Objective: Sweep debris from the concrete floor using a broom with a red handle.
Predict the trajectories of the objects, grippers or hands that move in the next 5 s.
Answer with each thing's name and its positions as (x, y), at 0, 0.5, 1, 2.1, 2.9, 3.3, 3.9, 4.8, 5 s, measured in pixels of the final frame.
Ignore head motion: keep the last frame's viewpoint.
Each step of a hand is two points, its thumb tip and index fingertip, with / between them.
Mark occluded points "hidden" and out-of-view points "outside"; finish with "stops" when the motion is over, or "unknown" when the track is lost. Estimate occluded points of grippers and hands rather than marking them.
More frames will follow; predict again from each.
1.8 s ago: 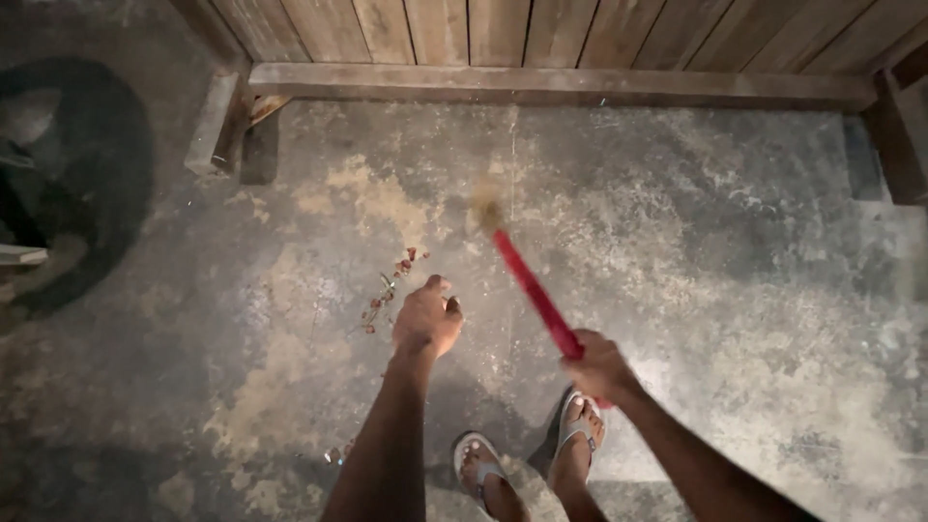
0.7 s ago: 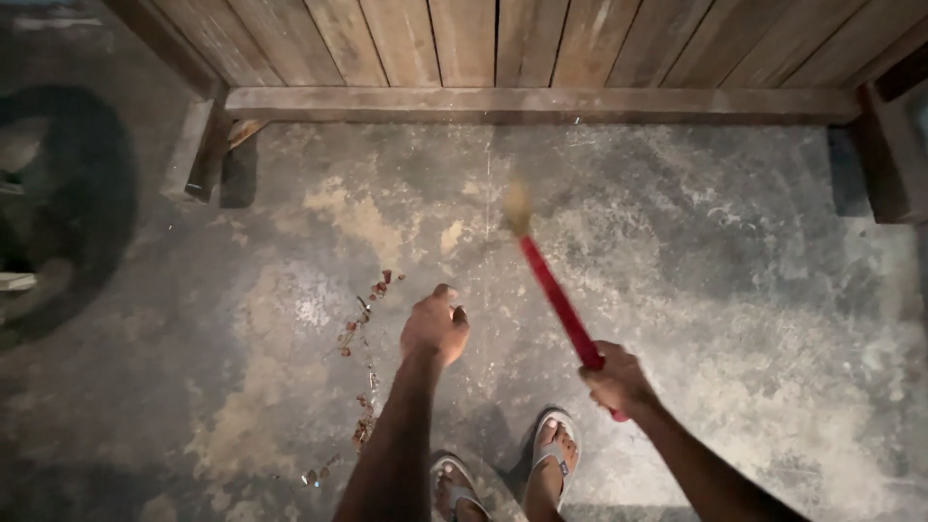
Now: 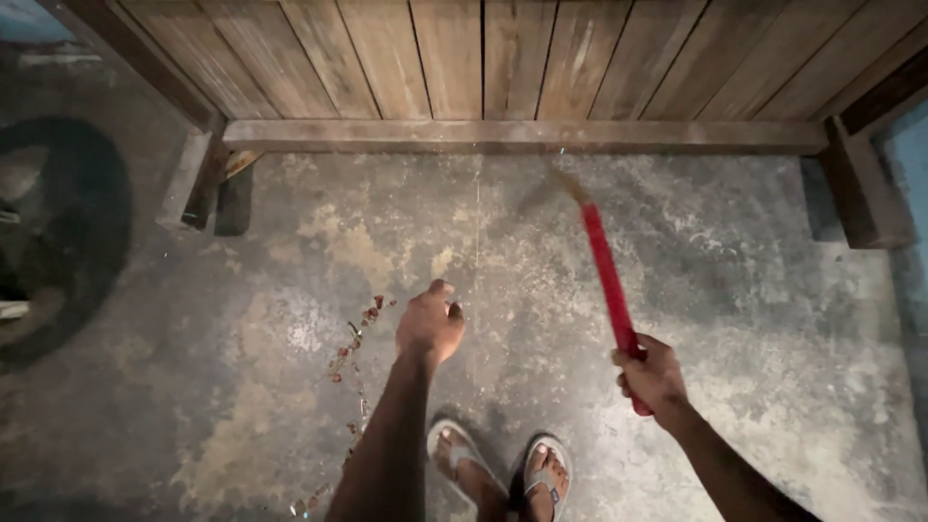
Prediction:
broom with red handle: (606, 276) (534, 305) (529, 291) (451, 288) (586, 262) (471, 260) (528, 257) (467, 243) (438, 258)
left hand: (457, 307)/(450, 290) (453, 306)/(444, 288) (450, 304)/(442, 289) (417, 307)/(409, 296) (426, 301)/(420, 290) (419, 298)/(411, 286) (408, 278)/(399, 270) (374, 297)/(369, 287) (367, 303)/(362, 292)
right hand: (613, 356)/(616, 346) (564, 373)/(566, 358) (567, 376)/(562, 352) (504, 360)/(499, 346) (598, 323)/(600, 323) (505, 315)/(503, 304) (554, 333)/(556, 322) (489, 286)/(494, 292) (471, 302)/(472, 299)

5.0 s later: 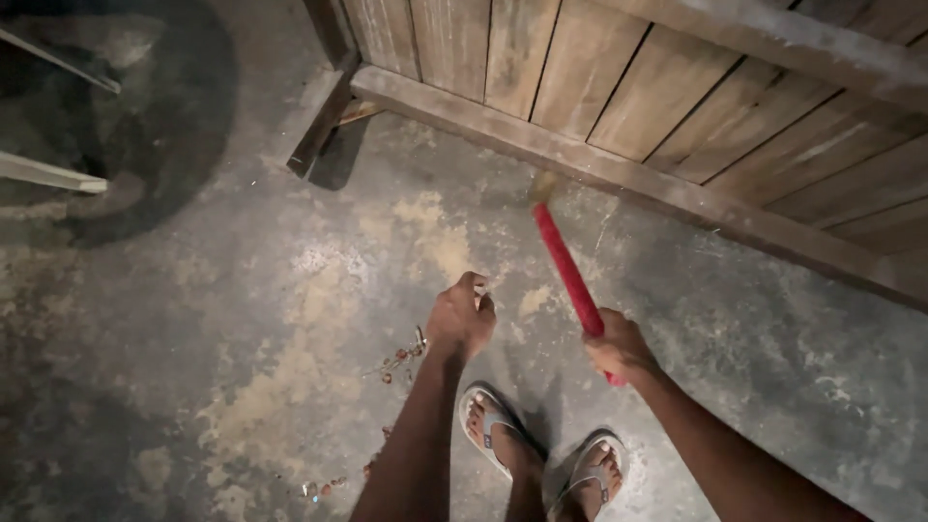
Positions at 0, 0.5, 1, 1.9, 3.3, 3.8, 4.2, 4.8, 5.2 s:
broom with red handle: (567, 271) (499, 286) (568, 268) (479, 231) (465, 289) (554, 297) (476, 361) (550, 320) (561, 351)
left hand: (487, 298)/(482, 281) (466, 311)/(461, 293) (453, 306)/(447, 290) (399, 288)/(396, 274) (416, 331)/(404, 319) (423, 355)/(416, 347) (426, 397)/(412, 377) (420, 416)/(409, 399) (416, 427)/(405, 408)
right hand: (585, 336)/(585, 331) (553, 369)/(554, 354) (582, 338)/(583, 331) (524, 295)/(521, 287) (522, 358)/(514, 333) (590, 361)/(595, 361) (527, 419)/(531, 414) (590, 391)/(596, 389) (599, 421)/(600, 420)

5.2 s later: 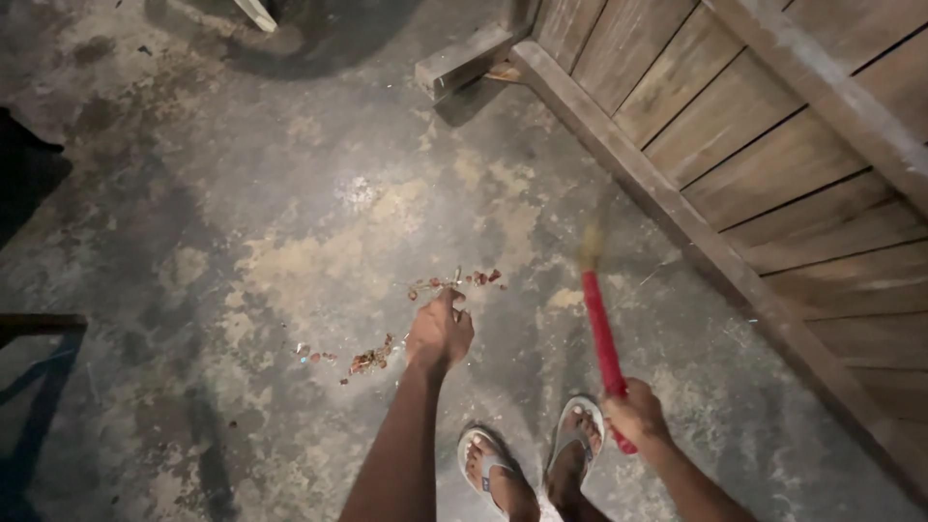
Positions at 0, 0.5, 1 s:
broom with red handle: (600, 325) (503, 310) (632, 308)
right hand: (607, 397)/(607, 398) (526, 383)/(528, 382) (624, 380)/(629, 377)

